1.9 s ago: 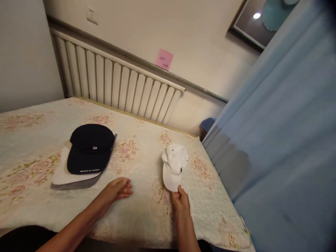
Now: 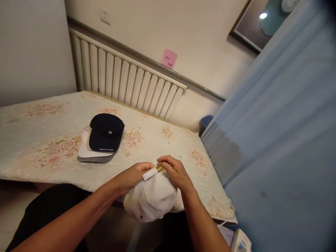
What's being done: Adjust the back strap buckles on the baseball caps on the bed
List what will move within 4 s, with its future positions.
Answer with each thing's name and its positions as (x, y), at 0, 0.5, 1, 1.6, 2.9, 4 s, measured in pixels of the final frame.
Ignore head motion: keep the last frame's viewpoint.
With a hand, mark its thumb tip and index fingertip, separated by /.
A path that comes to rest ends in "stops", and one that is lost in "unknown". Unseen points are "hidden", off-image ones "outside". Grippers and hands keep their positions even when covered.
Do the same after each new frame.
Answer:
white baseball cap with dark logo: (150, 197) (147, 201) (142, 198) (129, 183) (103, 132) (105, 130)
left hand: (158, 173)/(156, 175) (158, 175)/(157, 176) (148, 166)/(148, 169) (121, 155)/(127, 156) (93, 132)/(88, 130) (119, 175)/(121, 173)
right hand: (163, 163)/(158, 162) (158, 166)/(154, 168) (167, 158)/(162, 160) (153, 159)/(155, 158) (147, 167)/(149, 168) (155, 188)/(151, 188)

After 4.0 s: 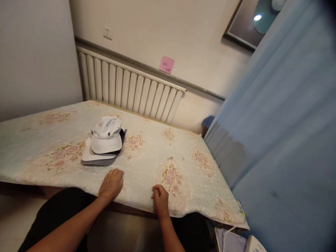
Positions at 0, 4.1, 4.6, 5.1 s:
left hand: (121, 177)/(123, 176) (138, 165)/(136, 174) (130, 162)/(130, 164) (123, 155)/(123, 155)
right hand: (156, 191)/(153, 190) (162, 170)/(158, 178) (139, 155)/(140, 156) (120, 149)/(122, 149)

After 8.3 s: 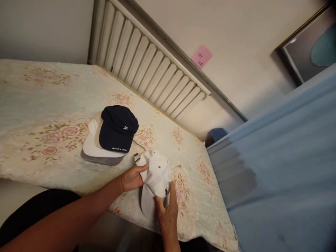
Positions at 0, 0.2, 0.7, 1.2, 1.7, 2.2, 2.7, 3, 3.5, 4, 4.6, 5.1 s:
white baseball cap with dark logo: (156, 181) (155, 184) (154, 182) (154, 182) (157, 182) (166, 180) (172, 182) (170, 184) (167, 186) (167, 185) (162, 185) (162, 185)
left hand: (150, 166)/(155, 164) (150, 166)/(155, 165) (150, 168)/(156, 167) (152, 169)/(159, 170) (154, 177)/(163, 179) (155, 179)/(163, 174) (151, 165)/(149, 169) (150, 163)/(148, 164) (150, 168)/(149, 171) (150, 169)/(149, 169) (147, 169)/(147, 165) (142, 167)/(143, 159)
right hand: (160, 196)/(172, 183) (157, 206)/(170, 191) (151, 219)/(168, 195) (150, 217)/(165, 198) (160, 208)/(169, 193) (173, 201)/(175, 190) (181, 203)/(182, 194) unknown

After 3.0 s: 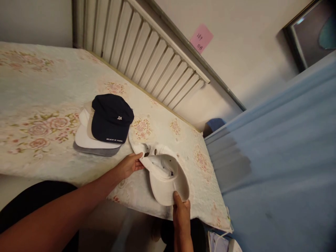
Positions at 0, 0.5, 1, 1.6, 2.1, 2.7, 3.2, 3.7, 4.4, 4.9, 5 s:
white baseball cap with dark logo: (166, 173) (164, 175) (164, 174) (159, 174) (159, 174) (157, 173) (157, 172) (157, 173) (157, 172) (162, 169) (163, 168)
left hand: (146, 154)/(145, 155) (147, 159)/(145, 161) (146, 159)/(146, 160) (143, 160)/(144, 156) (138, 157)/(140, 150) (136, 156)/(140, 150) (138, 151)/(138, 152) (138, 150)/(136, 154) (137, 150)/(135, 154) (140, 158)/(138, 160) (140, 160)/(141, 161)

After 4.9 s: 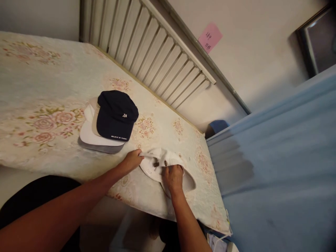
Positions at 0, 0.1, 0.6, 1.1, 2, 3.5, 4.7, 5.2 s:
left hand: (144, 157)/(142, 158) (144, 158)/(144, 159) (149, 153)/(146, 155) (147, 149)/(147, 152) (146, 149)/(147, 153) (147, 149)/(147, 153) (143, 154)/(142, 155) (145, 162)/(146, 158)
right hand: (169, 167)/(170, 164) (167, 167)/(169, 162) (159, 170)/(160, 161) (149, 167)/(151, 162) (154, 167)/(159, 162) (160, 171)/(164, 164) (151, 168)/(152, 163) (150, 169)/(150, 163)

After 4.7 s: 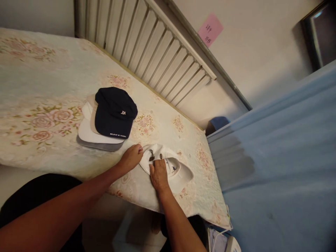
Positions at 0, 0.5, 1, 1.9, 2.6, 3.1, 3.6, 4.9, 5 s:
left hand: (143, 151)/(141, 152) (144, 159)/(146, 155) (143, 157)/(145, 154) (143, 139)/(148, 145) (150, 156)/(151, 153) stops
right hand: (151, 165)/(151, 161) (149, 167)/(150, 160) (155, 162)/(155, 160) (156, 156)/(157, 158) (154, 157)/(152, 156) (150, 156)/(148, 159) (164, 161)/(165, 162) (159, 165)/(158, 162) (157, 164)/(155, 159)

